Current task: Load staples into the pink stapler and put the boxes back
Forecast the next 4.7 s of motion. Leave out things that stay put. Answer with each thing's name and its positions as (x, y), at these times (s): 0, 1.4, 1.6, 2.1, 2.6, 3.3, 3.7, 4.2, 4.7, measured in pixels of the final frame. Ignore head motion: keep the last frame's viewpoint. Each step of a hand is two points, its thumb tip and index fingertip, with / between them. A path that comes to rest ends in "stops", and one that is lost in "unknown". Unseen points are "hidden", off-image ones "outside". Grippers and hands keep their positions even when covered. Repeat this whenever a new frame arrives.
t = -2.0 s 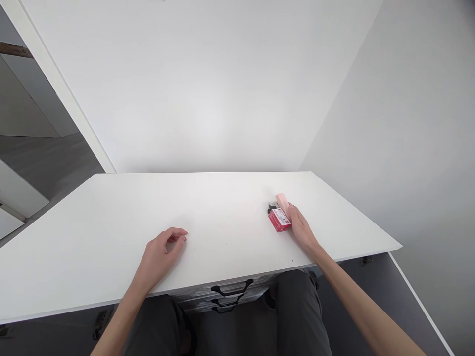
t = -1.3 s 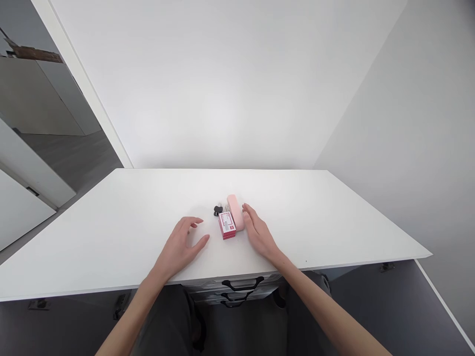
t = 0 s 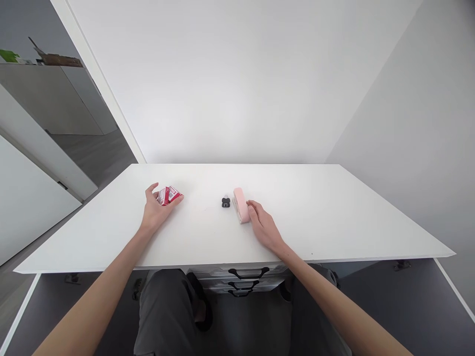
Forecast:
red and white staple box: (165, 196) (151, 203) stops
red and white staple box: (160, 197) hidden (139, 207) stops
black binder clips: (226, 203) (226, 203) (226, 203) (227, 201) (188, 191) (173, 192) stops

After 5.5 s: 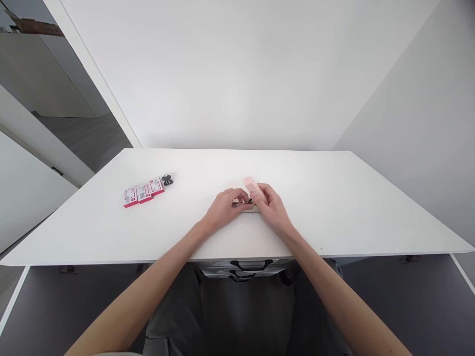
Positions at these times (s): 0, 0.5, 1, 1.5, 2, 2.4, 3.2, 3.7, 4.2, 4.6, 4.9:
pink stapler: (251, 198) (252, 197) (249, 198) (246, 198) (245, 201) (249, 202) (248, 198) (185, 173) (180, 173) stops
red and white staple box: (156, 186) (156, 186) (156, 186) (156, 186) (156, 186) (156, 186) (156, 186) (156, 187) (156, 188) (162, 198) (208, 207)
small strip of staples: hidden hidden (232, 187) (222, 185) (221, 185) (234, 193) (260, 189) (258, 189) (255, 191) (254, 193) (248, 198)
left hand: (252, 206)/(248, 205) (248, 198)/(245, 199) (232, 183)/(228, 184) (219, 179)/(215, 183) (217, 180)/(213, 183) (234, 193)/(226, 190) (244, 199)/(244, 192) (192, 175)/(183, 167) (166, 193)/(154, 174) (173, 201)/(157, 182) (213, 212)/(198, 190)
right hand: (253, 192)/(251, 190) (253, 191)/(252, 189) (252, 193)/(252, 189) (249, 197)/(250, 194) (244, 201)/(246, 195) (245, 203)/(247, 193) (266, 191)/(260, 191) (262, 192)/(257, 193) (258, 193)/(254, 197) (257, 193)/(254, 197) (251, 198)/(248, 201)

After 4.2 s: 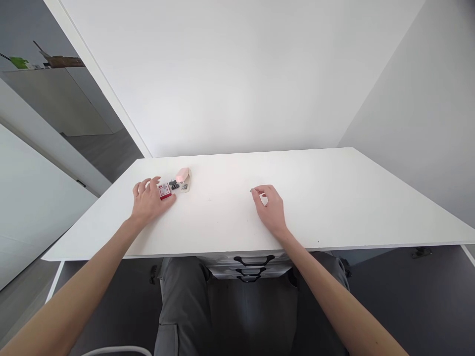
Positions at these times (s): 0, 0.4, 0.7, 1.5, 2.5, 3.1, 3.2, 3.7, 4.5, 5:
red and white staple box: (165, 191) (169, 198) (206, 203) (245, 190) (237, 187) (239, 191) (239, 191) (237, 186) (244, 191) (220, 200)
left hand: (174, 196)/(163, 179) (179, 202)/(165, 186) (215, 211)/(201, 191) (237, 190)/(239, 185) (229, 180)/(234, 185) (231, 183)/(232, 184) (231, 183)/(232, 184) (229, 181)/(229, 181) (245, 195)/(248, 183) (226, 204)/(220, 196)
right hand: (254, 191)/(252, 195) (254, 191)/(252, 195) (248, 196)/(246, 199) (248, 193)/(244, 200) (253, 191)/(248, 198) (252, 190)/(247, 194) (249, 192)/(245, 195) (254, 188)/(251, 188) stops

